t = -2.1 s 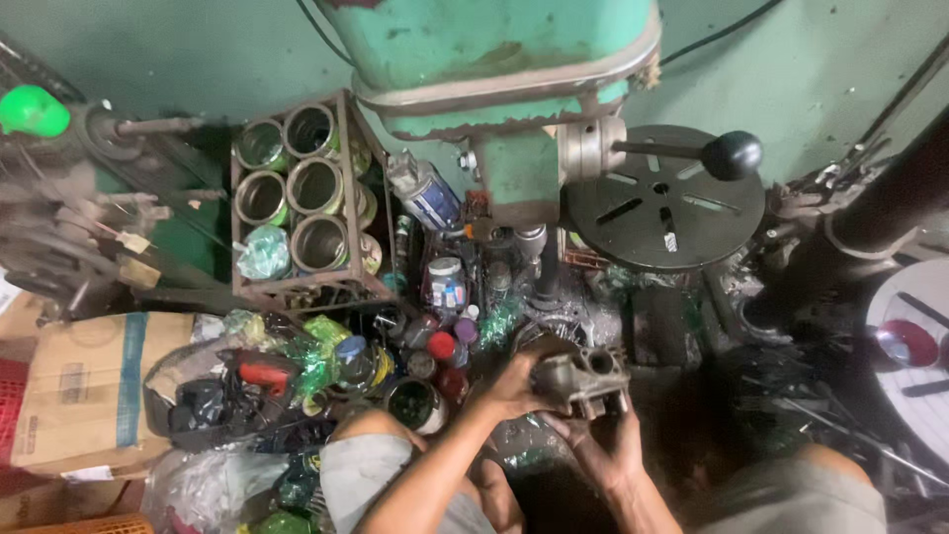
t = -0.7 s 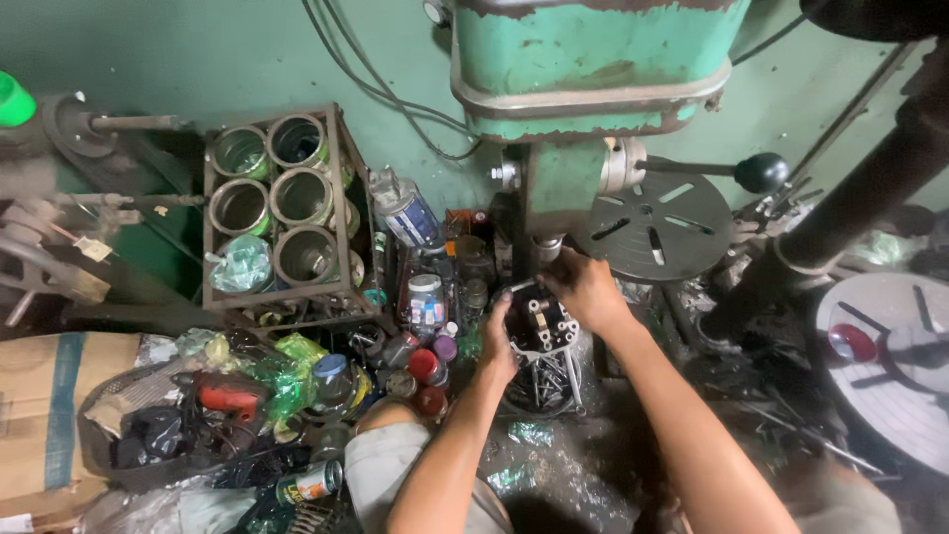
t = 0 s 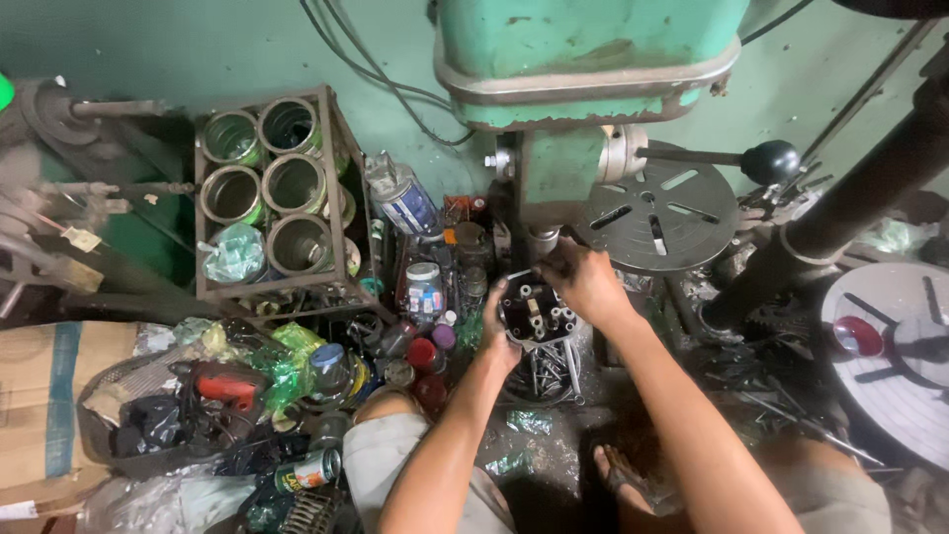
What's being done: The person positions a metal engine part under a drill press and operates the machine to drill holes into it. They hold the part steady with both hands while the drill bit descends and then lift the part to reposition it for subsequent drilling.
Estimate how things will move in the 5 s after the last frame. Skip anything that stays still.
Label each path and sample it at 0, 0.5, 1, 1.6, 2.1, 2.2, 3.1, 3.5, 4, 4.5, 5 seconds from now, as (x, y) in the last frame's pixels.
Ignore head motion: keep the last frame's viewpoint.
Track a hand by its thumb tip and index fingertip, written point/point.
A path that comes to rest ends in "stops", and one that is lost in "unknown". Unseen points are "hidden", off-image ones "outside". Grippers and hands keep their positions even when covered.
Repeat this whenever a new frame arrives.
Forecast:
metal engine cylinder head: (535, 310) (538, 308) (539, 307) (539, 304) (538, 301) (539, 303) (544, 286) (535, 306) stops
long metal wrench: (609, 329) (609, 329) (609, 329) (609, 329) (660, 332) (658, 327) (469, 339) (555, 360) (540, 338) (555, 329) (608, 226)
left hand: (509, 279)/(528, 282) (511, 280)/(531, 285) (508, 282)/(526, 286) (506, 280)/(522, 281) (507, 280)/(527, 282) (508, 279)/(526, 282) (488, 309)/(494, 276) (504, 280)/(523, 283) (505, 276)/(527, 292) (513, 293)/(508, 276) (510, 273)/(522, 279)
right hand: (535, 271)/(548, 263) (538, 264)/(554, 264) (583, 396)/(591, 389) (589, 378)/(599, 359) (727, 335)/(696, 341) (722, 330)/(689, 334) (486, 319)/(484, 313) (539, 358)/(524, 363) (522, 346)/(515, 351) (536, 330)/(537, 309) (638, 195)/(622, 212)

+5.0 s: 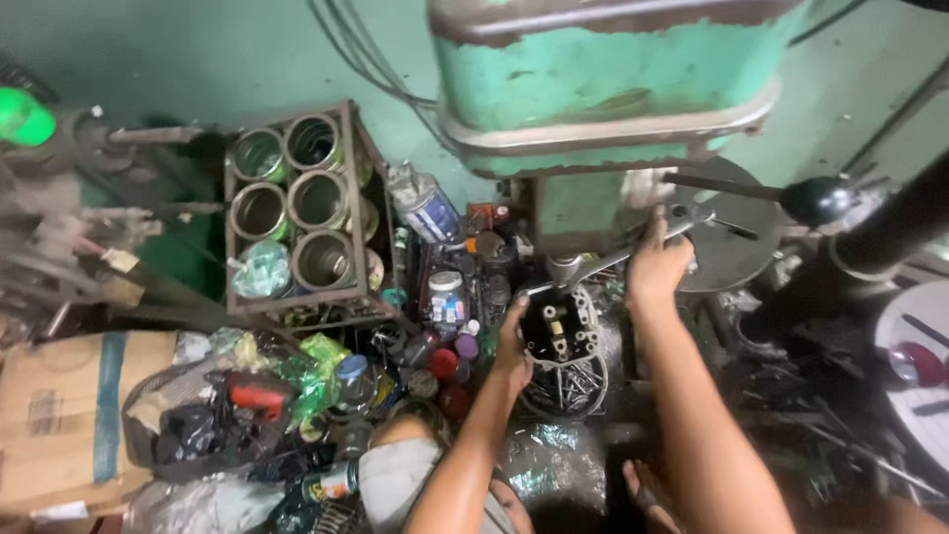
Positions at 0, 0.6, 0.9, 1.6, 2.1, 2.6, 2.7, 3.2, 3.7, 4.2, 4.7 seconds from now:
long metal wrench: (635, 248) (637, 337) (641, 318) (653, 234) (630, 334) hidden hidden hidden hidden hidden hidden
left hand: (531, 295)/(544, 299) (527, 299)/(544, 296) (534, 293)/(539, 295) (535, 287)/(546, 294) (534, 292)/(539, 292) (526, 300)/(508, 293) (511, 279)/(477, 272) (454, 160)/(408, 144) (552, 289)/(559, 281) (562, 262)/(560, 284) (563, 267)/(554, 287)
right hand: (667, 217)/(650, 234) (663, 326)/(633, 330) (672, 300)/(645, 306) (655, 216)/(667, 230) (608, 339)/(615, 343) (577, 325)/(591, 323) (586, 331)/(604, 326) (584, 317)/(596, 312) (584, 304)/(588, 318) (578, 307)/(588, 308) (581, 306)/(591, 306)

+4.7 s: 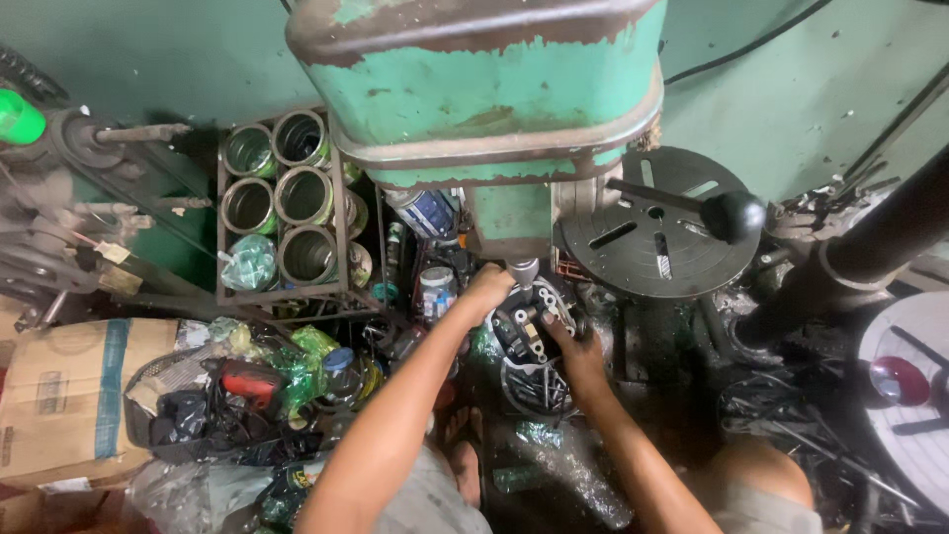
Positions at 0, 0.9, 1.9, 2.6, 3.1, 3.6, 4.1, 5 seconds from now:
left hand: (529, 269)/(523, 288) (535, 265)/(528, 286) (531, 271)/(538, 277) stops

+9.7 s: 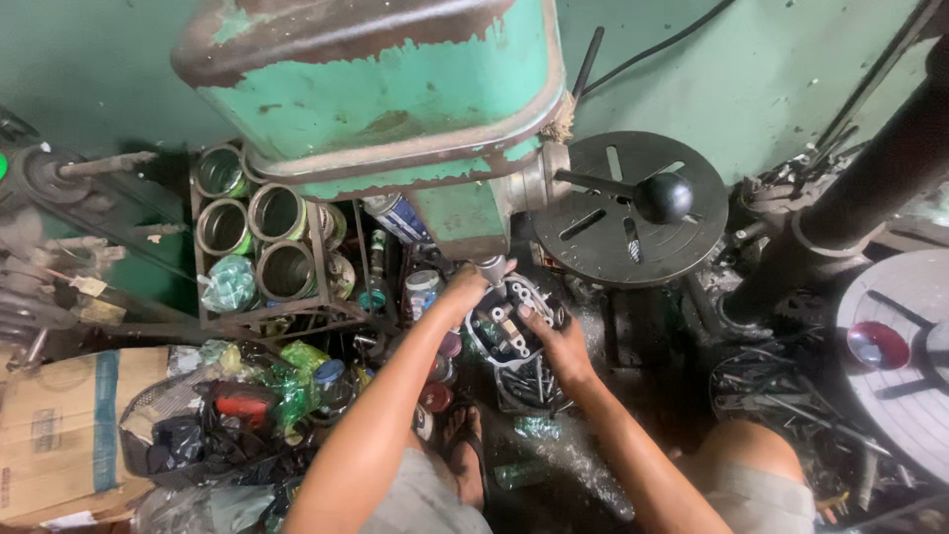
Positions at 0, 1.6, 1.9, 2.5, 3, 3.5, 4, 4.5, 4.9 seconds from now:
metal engine cylinder head: (509, 322) (521, 322) (529, 319) (539, 322) (525, 321) (512, 324) (513, 325) (511, 323) (506, 320)
left hand: (510, 263)/(515, 265) (853, 384)/(861, 357) (895, 380)/(864, 357) (871, 370)/(858, 354) (469, 330)/(452, 327) (473, 312)/(491, 312) (467, 264)/(464, 282) (505, 267)/(506, 269) (503, 262)/(508, 270)
right hand: (510, 306)/(520, 307) (536, 309)/(550, 301) (543, 307)/(557, 301) (540, 303)/(547, 296) (527, 306)/(540, 304) (523, 315)/(542, 304) (521, 313)/(542, 306) (518, 307)/(537, 303) (513, 306)/(533, 302)

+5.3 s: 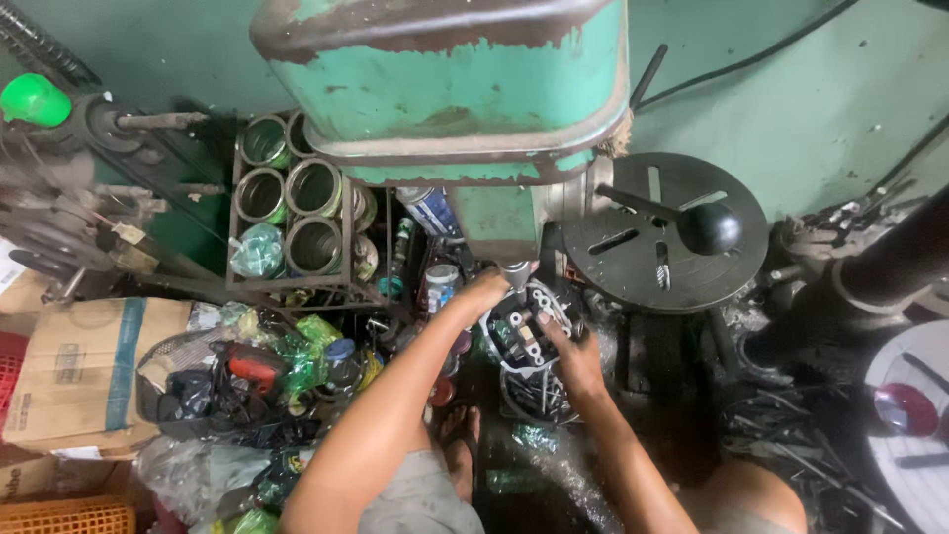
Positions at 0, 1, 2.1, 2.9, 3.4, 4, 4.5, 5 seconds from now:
left hand: (519, 261)/(531, 265) (530, 265)/(535, 271) (534, 266)/(535, 270) (538, 265)/(535, 272) (527, 265)/(532, 270) (527, 265)/(535, 271) (534, 263)/(533, 271) (536, 266)/(534, 275)

